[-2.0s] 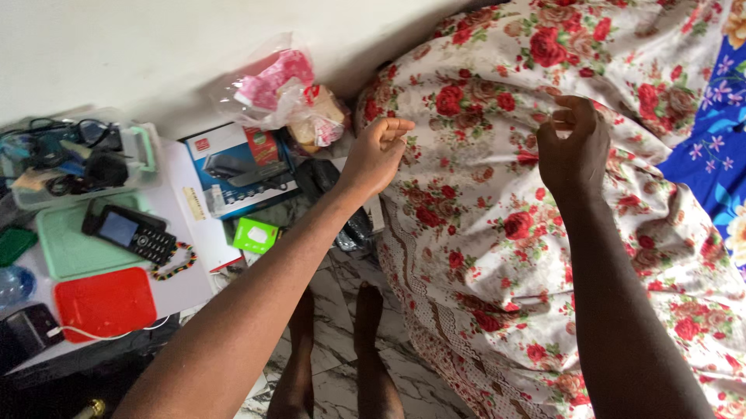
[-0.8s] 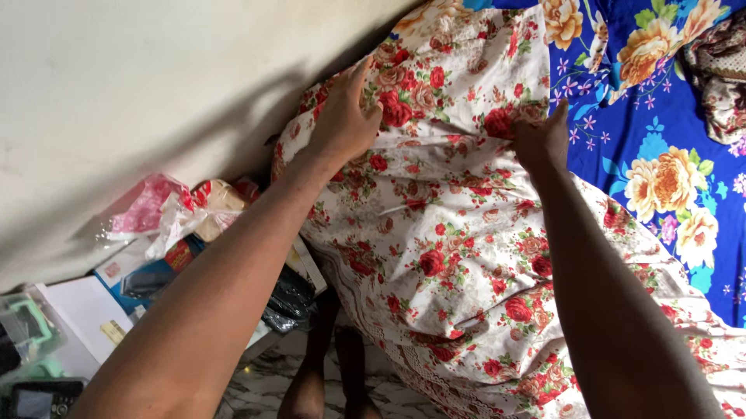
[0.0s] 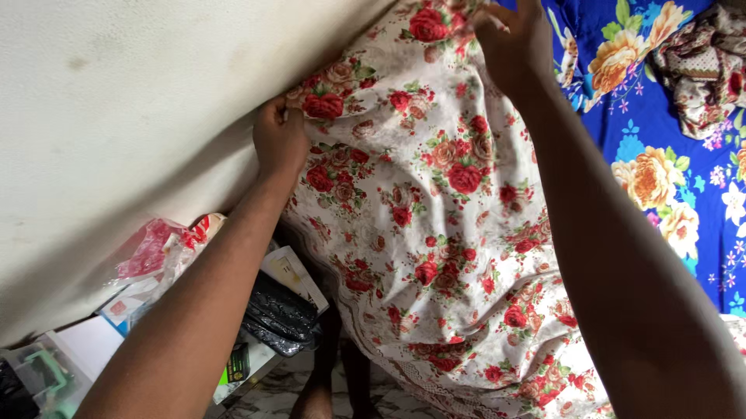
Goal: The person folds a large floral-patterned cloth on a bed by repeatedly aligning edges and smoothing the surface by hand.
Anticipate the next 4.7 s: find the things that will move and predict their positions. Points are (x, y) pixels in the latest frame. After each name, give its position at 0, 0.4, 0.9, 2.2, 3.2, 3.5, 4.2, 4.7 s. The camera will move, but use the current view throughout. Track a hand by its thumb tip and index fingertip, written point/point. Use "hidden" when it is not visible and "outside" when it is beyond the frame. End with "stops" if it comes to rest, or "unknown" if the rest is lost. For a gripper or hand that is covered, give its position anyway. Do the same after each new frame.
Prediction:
white cloth with red rose pattern: (449, 233) (481, 279) (481, 279) (481, 279) (481, 279) (481, 279) (481, 279) outside
left hand: (297, 104)/(290, 98) (336, 121)/(336, 97) (484, 266)/(495, 249) outside outside outside outside outside
right hand: (483, 17)/outside (554, 163)/(578, 139) (670, 418)/(670, 388) outside outside outside outside outside

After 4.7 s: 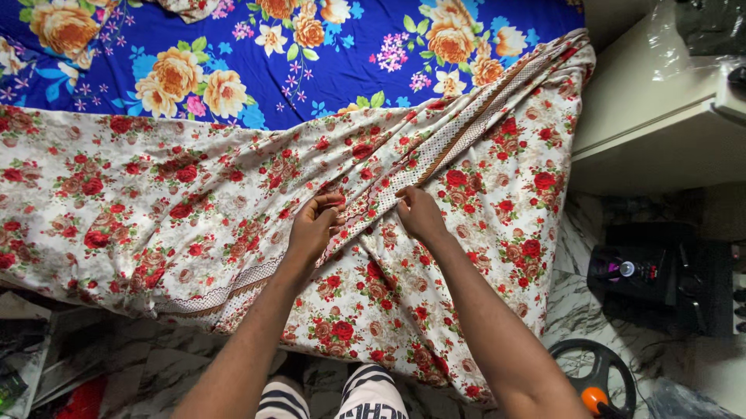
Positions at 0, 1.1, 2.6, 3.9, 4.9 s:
white cloth with red rose pattern: (280, 221) (297, 202) (244, 237) (222, 248) (213, 241)
left hand: (334, 212)/(340, 202) (359, 204)/(361, 195) (378, 220)/(376, 198) (365, 220)/(379, 225) (363, 208)/(375, 211)
right hand: (401, 202)/(400, 195) (394, 193)/(401, 186) (419, 196)/(416, 201) (434, 197)/(418, 188) (473, 206)/(460, 195)

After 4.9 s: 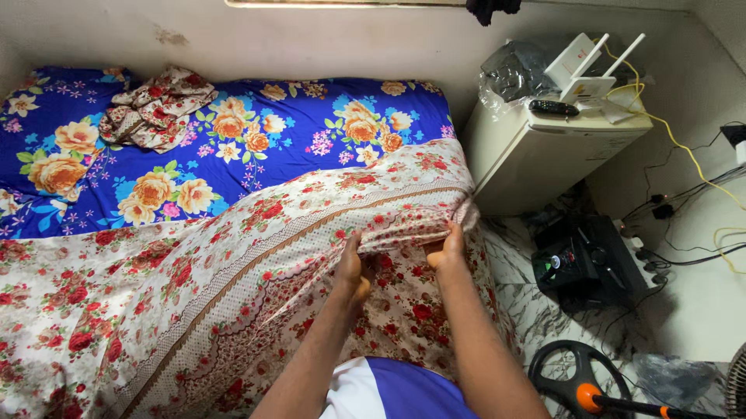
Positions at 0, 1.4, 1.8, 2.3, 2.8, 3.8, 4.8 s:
white cloth with red rose pattern: (239, 297) (260, 286) (249, 284) (257, 285) (297, 294) (252, 317) (286, 327)
left hand: (358, 231)/(369, 236) (369, 233)/(384, 238) (368, 243)/(382, 247) (344, 243)/(360, 249) (362, 265)/(374, 263) (318, 336)/(340, 324) (332, 378)/(350, 364)
right hand: (449, 223)/(438, 221) (437, 222)/(427, 217) (464, 205)/(449, 199) (521, 210)/(509, 201) (579, 255)/(557, 238) (580, 342)/(568, 327) (594, 372)/(590, 360)

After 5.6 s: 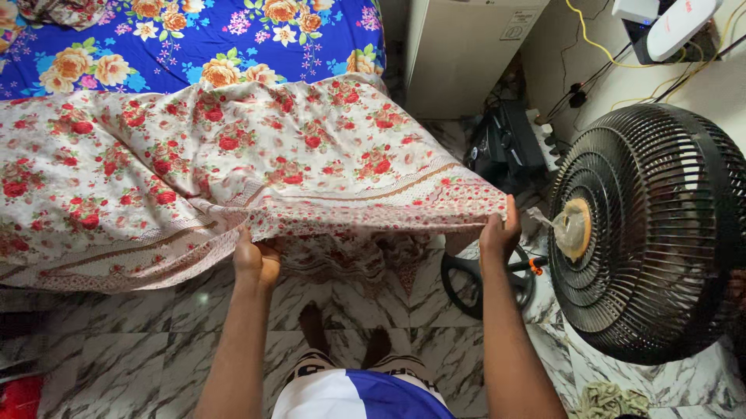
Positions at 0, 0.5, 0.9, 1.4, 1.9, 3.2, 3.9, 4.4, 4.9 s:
white cloth with red rose pattern: (227, 175) (222, 176) (220, 175) (224, 180) (225, 177) (112, 188) stops
left hand: (239, 228)/(254, 215) (247, 236)/(261, 226) (244, 240)/(257, 232) (249, 261)/(259, 257) (251, 271)/(264, 268) (257, 346)/(254, 342) (246, 354)/(244, 338) (158, 349)/(156, 330) outside
right hand: (497, 216)/(510, 195) (485, 237)/(498, 216) (490, 240)/(503, 222) (496, 243)/(502, 224) (492, 227)/(493, 209) (484, 262)/(479, 258) (467, 241)/(453, 233) (392, 258)/(374, 244) (290, 236)/(280, 217)

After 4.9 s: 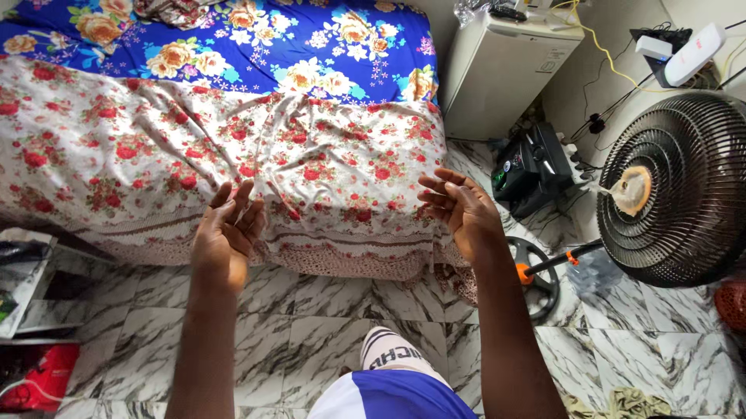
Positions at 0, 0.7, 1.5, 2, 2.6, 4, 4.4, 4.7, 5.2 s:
white cloth with red rose pattern: (227, 163) (227, 163) (227, 163) (227, 163) (321, 153) (358, 170) (362, 150) (369, 155) (373, 157)
left hand: (225, 205)/(229, 185) (181, 96)/(193, 80) (183, 38)/(198, 31) (273, 17)/(286, 19) (343, 42)/(347, 43) (342, 47)/(339, 47) (346, 19)/(343, 19) (343, 25)/(341, 23) (350, 30)/(348, 30)
right hand: (452, 184)/(439, 173) (372, 106)/(362, 95) (344, 94)/(345, 85) (411, 69)/(409, 68) (447, 59)/(445, 60) (470, 67)/(470, 65) (480, 45)/(481, 44) (480, 47)/(481, 46) (471, 48)/(473, 47)

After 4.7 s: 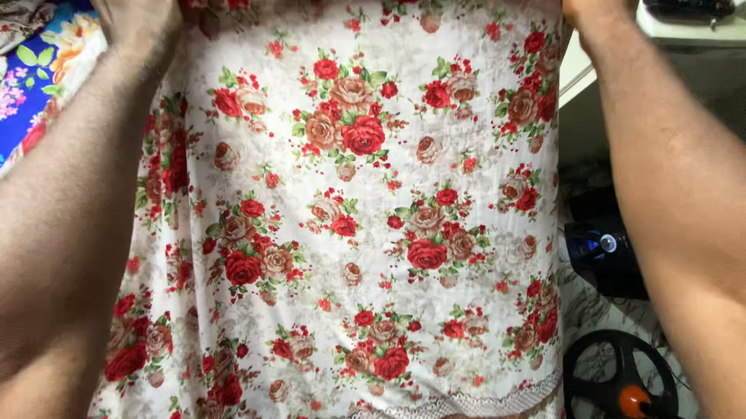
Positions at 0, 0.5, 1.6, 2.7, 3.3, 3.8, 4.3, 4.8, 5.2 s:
white cloth with red rose pattern: (326, 233) (331, 226) (121, 389) stops
left hand: outside (187, 11)/(178, 11) (161, 84)/(193, 58) unknown
right hand: (574, 4)/(577, 2) (546, 7)/(552, 4) (509, 112)/(505, 93) unknown

